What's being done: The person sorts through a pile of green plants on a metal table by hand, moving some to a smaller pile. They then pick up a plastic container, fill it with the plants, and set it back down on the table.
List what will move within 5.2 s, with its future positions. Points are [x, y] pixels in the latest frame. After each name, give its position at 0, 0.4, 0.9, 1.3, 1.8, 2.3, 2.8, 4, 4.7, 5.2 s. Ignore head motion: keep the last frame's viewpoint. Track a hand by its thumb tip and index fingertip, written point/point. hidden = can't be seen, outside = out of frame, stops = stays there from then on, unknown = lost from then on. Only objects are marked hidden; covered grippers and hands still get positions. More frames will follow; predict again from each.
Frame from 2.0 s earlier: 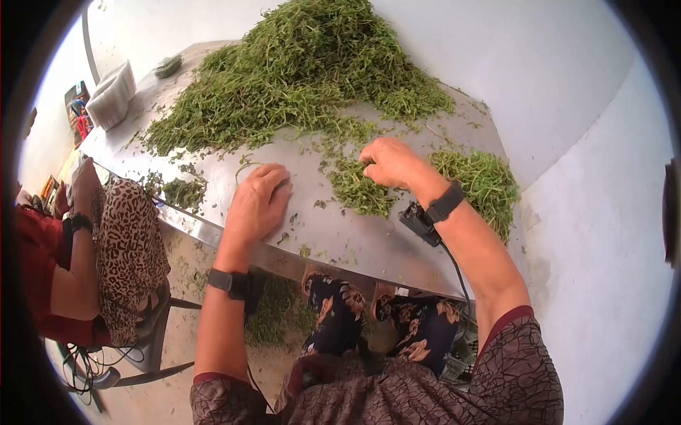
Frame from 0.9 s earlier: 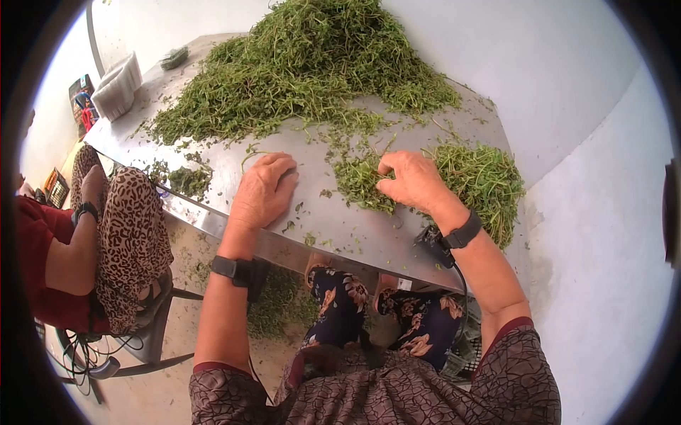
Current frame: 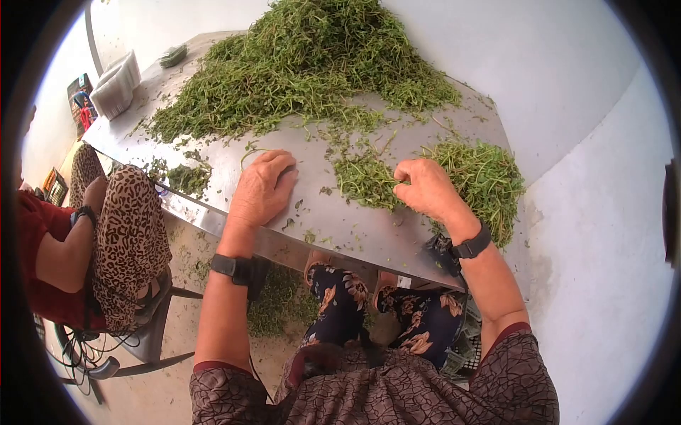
right hand: [399, 191]/[400, 182] [465, 143]/[467, 136] [406, 169]/[413, 166] [398, 180]/[406, 182] [372, 171]/[375, 176] [370, 173]/[374, 177] [361, 185]/[364, 186] [472, 142]/[478, 139] [507, 247]/[511, 242] [489, 256]/[492, 252]

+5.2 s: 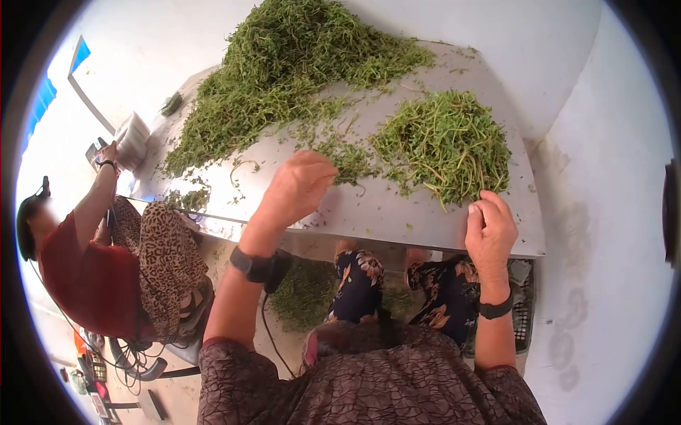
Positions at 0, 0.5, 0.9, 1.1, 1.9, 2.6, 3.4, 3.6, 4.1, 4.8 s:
small clump of green leaf scraps: [345, 160] [347, 161] [355, 164] [353, 166] [291, 193] hidden hidden hidden hidden hidden
left hand: [325, 178]/[332, 170] [337, 178]/[339, 176] [348, 141]/[349, 133] [363, 158]/[363, 134] [317, 199]/[297, 172] [277, 227]/[270, 202] [246, 217]/[243, 207] [192, 210]/[195, 193] [309, 133]/[305, 120] [316, 194]/[320, 169]

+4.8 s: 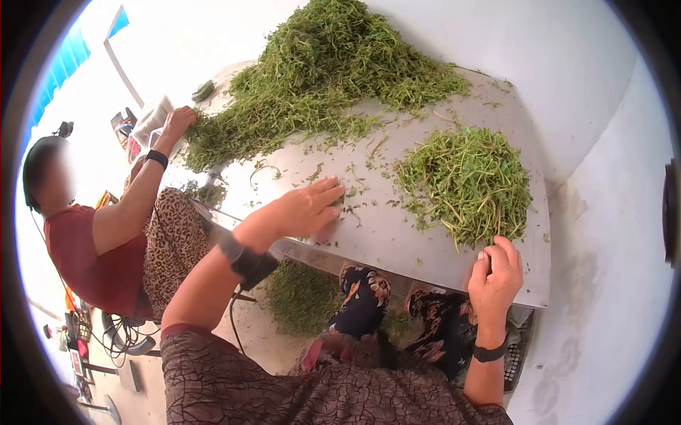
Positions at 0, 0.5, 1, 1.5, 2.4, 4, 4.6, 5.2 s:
left hand: [334, 212]/[342, 188] [297, 265]/[302, 247] [317, 236]/[313, 201] [301, 239]/[299, 206] [368, 209]/[364, 182] [345, 229]/[340, 195] [342, 221]/[340, 190] [328, 197]/[325, 181]
right hand: [484, 257]/[488, 253] [484, 256]/[488, 251] [486, 256]/[488, 251] [486, 256]/[488, 251] [485, 257]/[488, 252] [485, 257]/[488, 252] [486, 257]/[487, 252] [502, 224]/[518, 205]

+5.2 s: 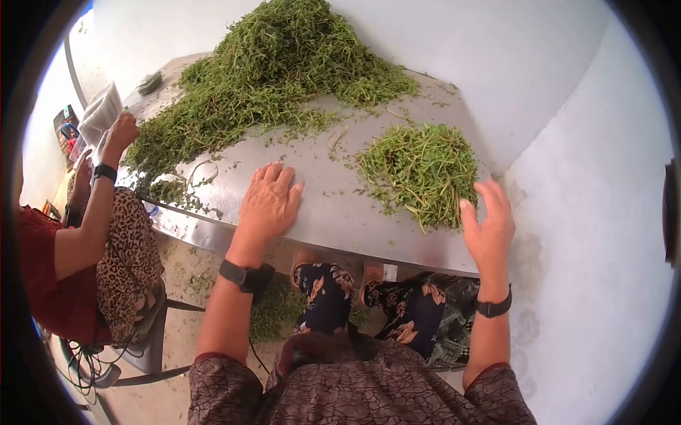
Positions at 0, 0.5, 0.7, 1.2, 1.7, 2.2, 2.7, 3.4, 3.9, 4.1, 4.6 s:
small handful of green sprigs: hidden hidden hidden hidden hidden [366, 97] [358, 97] [369, 106] [407, 142] hidden hidden
right hand: [465, 203]/[478, 187] [450, 176]/[447, 148] [458, 177]/[451, 151] [438, 146]/[443, 120] [376, 104]/[384, 86] [359, 95]/[372, 79] [356, 98]/[361, 86] [370, 116]/[365, 105] [408, 152]/[405, 137] [422, 164]/[418, 144] [396, 220]/[397, 191]

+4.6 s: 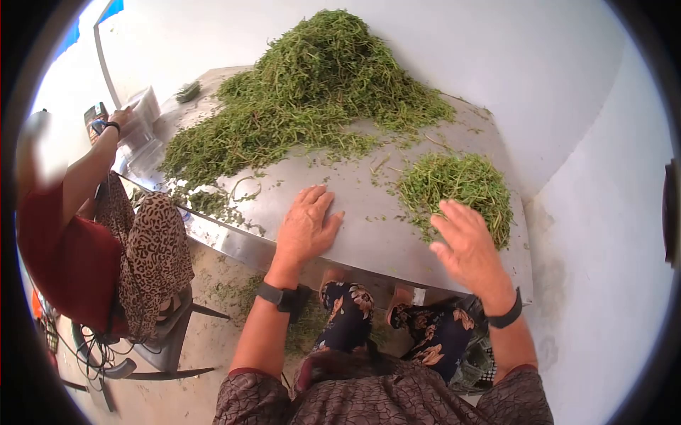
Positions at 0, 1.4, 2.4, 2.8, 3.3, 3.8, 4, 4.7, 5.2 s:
stack of clear plastic clamshell containers: [140, 117] [140, 117] [350, 172] [351, 175] [342, 185] [363, 203] [371, 217] stops
left hand: [337, 215]/[330, 196] [334, 216]/[326, 196] [340, 246]/[334, 244] [297, 227]/[317, 246] [281, 218]/[313, 244] [285, 220]/[319, 220] [318, 254]/[308, 222] [343, 265]/[307, 226] [364, 281]/[373, 266]
right hand: [434, 248]/[437, 220] [414, 252]/[420, 231] [330, 220]/[334, 189] [331, 229]/[351, 211] [358, 241]/[362, 221] [397, 277]/[402, 257] [403, 285]/[404, 264] [410, 274]/[410, 258] [409, 263]/[410, 258]

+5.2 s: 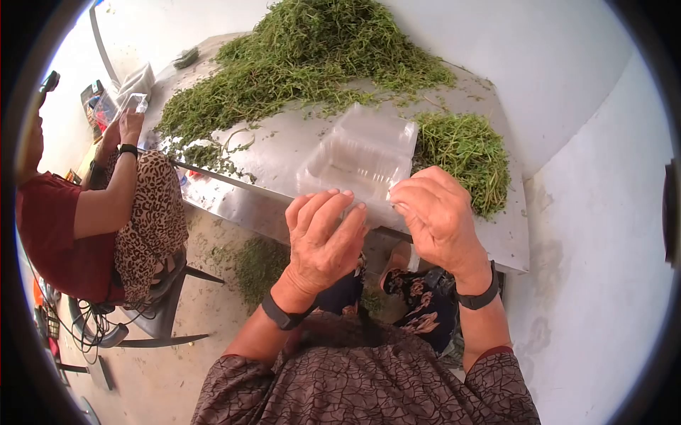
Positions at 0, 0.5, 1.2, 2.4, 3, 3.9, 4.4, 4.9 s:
stack of clear plastic clamshell containers: [360, 163] [361, 159] [360, 162] [359, 157] [359, 158] [359, 156] [356, 156] [337, 186]
left hand: [353, 227]/[361, 208] [352, 223]/[362, 203] [353, 219]/[362, 204] [353, 221]/[365, 209] [354, 219]/[364, 207] [336, 216]/[332, 192] [280, 198]/[307, 193] [257, 204]/[330, 186]
right hand: [399, 207]/[400, 199] [404, 212]/[399, 197] [405, 207]/[400, 198] [388, 200]/[389, 201] [388, 198]/[396, 198] [363, 202]/[373, 193] [372, 195]/[380, 179] [357, 258]/[361, 240]

